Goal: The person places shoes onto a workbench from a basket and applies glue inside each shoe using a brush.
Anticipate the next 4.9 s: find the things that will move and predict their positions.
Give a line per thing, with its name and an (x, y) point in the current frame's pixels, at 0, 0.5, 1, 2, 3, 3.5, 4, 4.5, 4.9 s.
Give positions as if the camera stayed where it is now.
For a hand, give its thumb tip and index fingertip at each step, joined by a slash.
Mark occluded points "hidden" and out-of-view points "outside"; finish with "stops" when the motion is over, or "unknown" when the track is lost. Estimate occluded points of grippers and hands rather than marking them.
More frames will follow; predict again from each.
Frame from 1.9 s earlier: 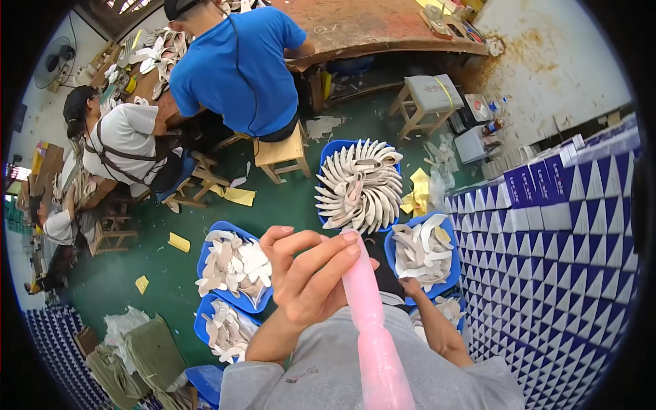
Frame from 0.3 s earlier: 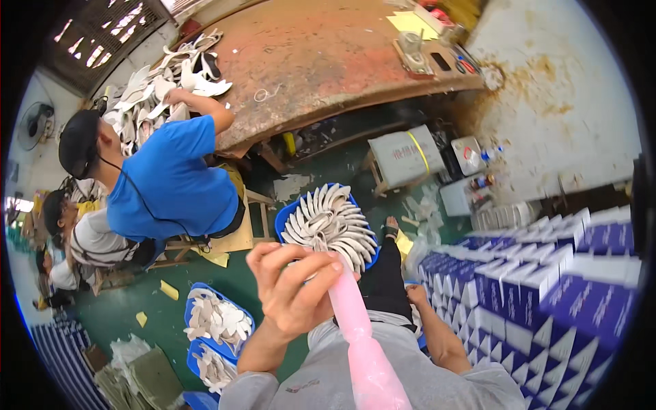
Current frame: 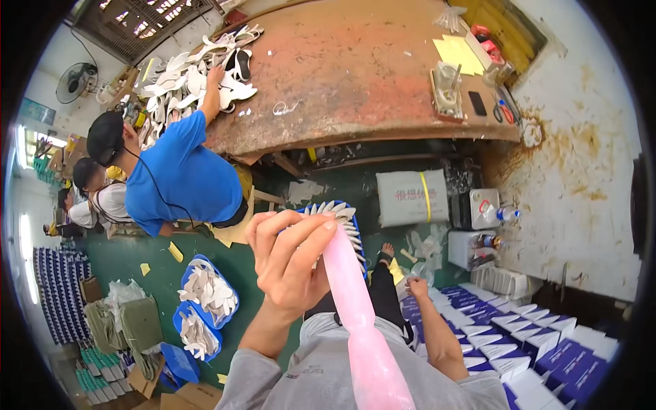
pink ice pop tube: (363, 328) (439, 218) outside outside hidden hidden hidden hidden hidden
small stack of white shoes: hidden hidden hidden hidden hidden (311, 269) (281, 231) (317, 236) (299, 225)
left hand: (331, 236)/(331, 223) (366, 77)/(364, 47) unknown
right hand: (406, 280)/(404, 281) (432, 227)/(432, 228) (387, 138)/(388, 136) (377, 106)/(386, 96) (348, 186)/(338, 185) (318, 256)/(313, 258) (295, 233)/(294, 229) (332, 235)/(330, 228) (309, 231)/(313, 227)

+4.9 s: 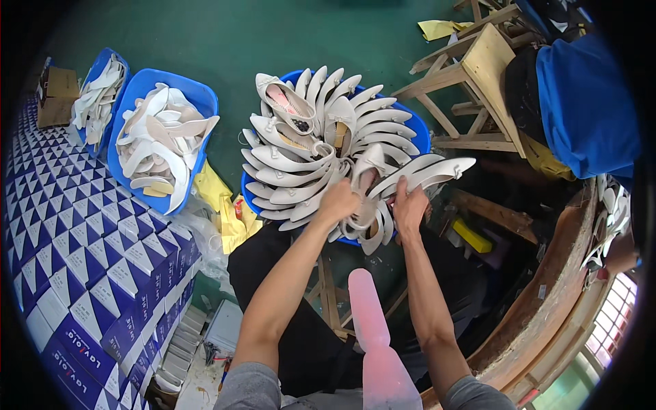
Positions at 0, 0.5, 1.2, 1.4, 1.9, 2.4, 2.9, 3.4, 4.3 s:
small stack of white shoes: (422, 175) (389, 204) (431, 178) (413, 218) (398, 250) (537, 291) (549, 356) (530, 346) (530, 346)
left hand: (355, 195)/(349, 189) (325, 119)/(310, 125) (360, 197)/(354, 189) (387, 225)/(371, 227) (340, 114)/(335, 102) (434, 244)/(437, 217) (554, 346)/(561, 320) (444, 236)/(443, 229) (315, 208)/(311, 211)
right hand: (399, 182)/(398, 189) (379, 226)/(379, 223) (396, 192)/(408, 191) (389, 233)/(394, 231) (394, 266)/(394, 261) (505, 297)/(515, 287) (527, 355)/(532, 347) (504, 373)/(503, 371) (307, 178)/(317, 166)

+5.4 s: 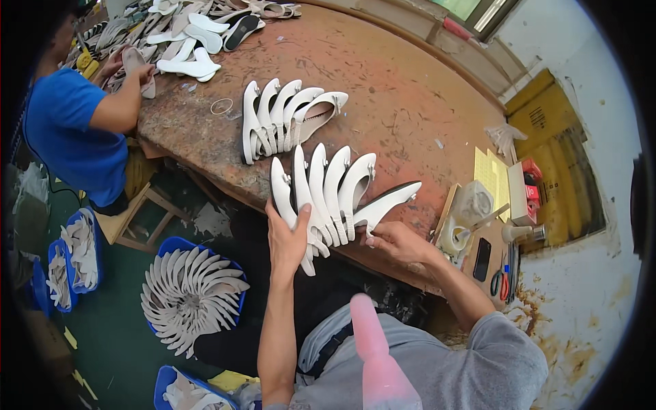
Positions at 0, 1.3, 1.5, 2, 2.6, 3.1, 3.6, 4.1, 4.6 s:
small stack of white shoes: (287, 118) (287, 118) (287, 118) (284, 121) (250, 119) stops
small stack of white shoes: (330, 200) (335, 200) (347, 204) (365, 138) (331, 119) (331, 119) (331, 119) hidden hidden
large stack of white shoes: (218, 292) (218, 292) (218, 292) (218, 292) (218, 292) (218, 292) (218, 292) (171, 283) (164, 271)
left hand: (306, 206)/(274, 195) (316, 203)/(280, 191) (332, 183)/(300, 176) (355, 119)/(345, 112) (239, 290)/(233, 287) (198, 299)/(198, 298) (230, 394)/(232, 397) (168, 293)/(154, 297) (165, 275)/(158, 273)
right hand: (369, 244)/(363, 236) (346, 199)/(340, 206) (351, 212)/(345, 218) (349, 138)/(347, 152) (292, 176)/(294, 152) (248, 290)/(246, 291) (233, 307)/(233, 306) (216, 279)/(220, 285) (191, 274)/(194, 277)

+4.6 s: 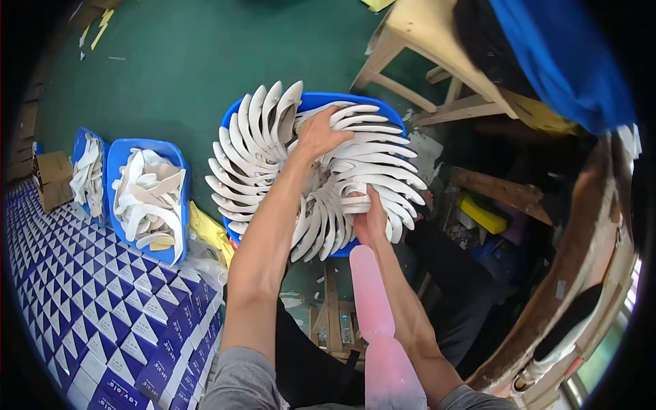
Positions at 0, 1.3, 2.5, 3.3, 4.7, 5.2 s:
large stack of white shoes: (374, 164) (553, 338) (561, 344) stops
white shoe with yellow insole: hidden hidden (488, 406) outside stops
left hand: (350, 138)/(341, 111) (578, 335)/(600, 311) unknown
right hand: (367, 185)/(359, 182) (542, 378)/(538, 364) (495, 404)/(481, 403) outside outside outside

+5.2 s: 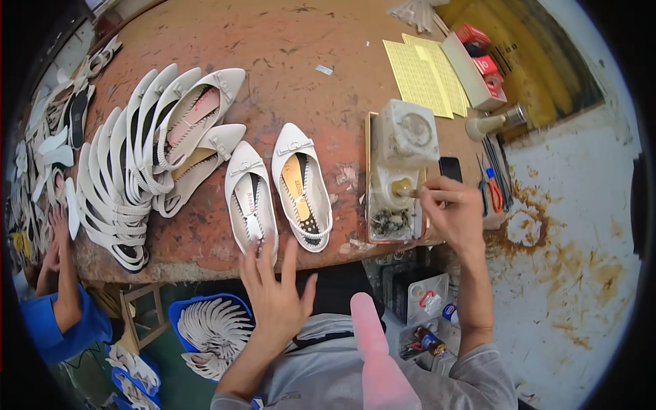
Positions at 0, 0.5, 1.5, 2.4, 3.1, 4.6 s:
white shoe with white insole: (251, 200) (258, 197) (253, 200) (253, 200) (254, 202) (272, 207)
wooden glue brush: (433, 194) (425, 218) (431, 229) (332, 249) (329, 240) (294, 215)
left hand: (305, 277)/(296, 245) (303, 266)/(300, 245) (304, 284)/(279, 233) (311, 282)/(280, 235) (312, 281)/(282, 234) (292, 281)/(262, 241)
right hand: (421, 190)/(424, 190) (420, 207)/(421, 204) (428, 220)/(431, 218) (327, 258)/(323, 251) (319, 233)/(313, 222) (290, 220)/(293, 211)

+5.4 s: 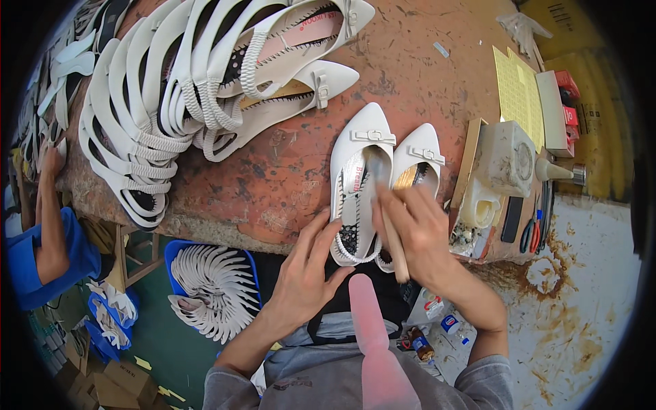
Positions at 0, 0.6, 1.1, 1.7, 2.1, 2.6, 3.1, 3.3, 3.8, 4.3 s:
white shoe with yellow insole: (413, 179) (415, 200) hidden hidden hidden hidden hidden hidden hidden hidden
white shoe with white insole: (360, 182) (357, 165) hidden hidden hidden hidden hidden hidden hidden hidden
white shoe with pink insole: (305, 39) (305, 39) (305, 39) outside (390, 166) (413, 195) (391, 194) (392, 196) stops
wooden glue brush: (388, 225) (525, 221) (570, 240) (551, 248) (532, 260) (511, 257) (517, 269) (524, 264) (441, 249) (426, 222)
left hand: (351, 272)/(337, 221) (399, 207)/(375, 196) unknown
right hand: (381, 212)/(383, 189) (530, 211)/(523, 199) (579, 242)/(577, 222) (561, 248)/(560, 231) (532, 245)/(534, 239) (505, 243)/(508, 244) (509, 248)/(512, 251) (510, 249)/(509, 250) (426, 249)/(427, 243) (413, 217)/(418, 198)

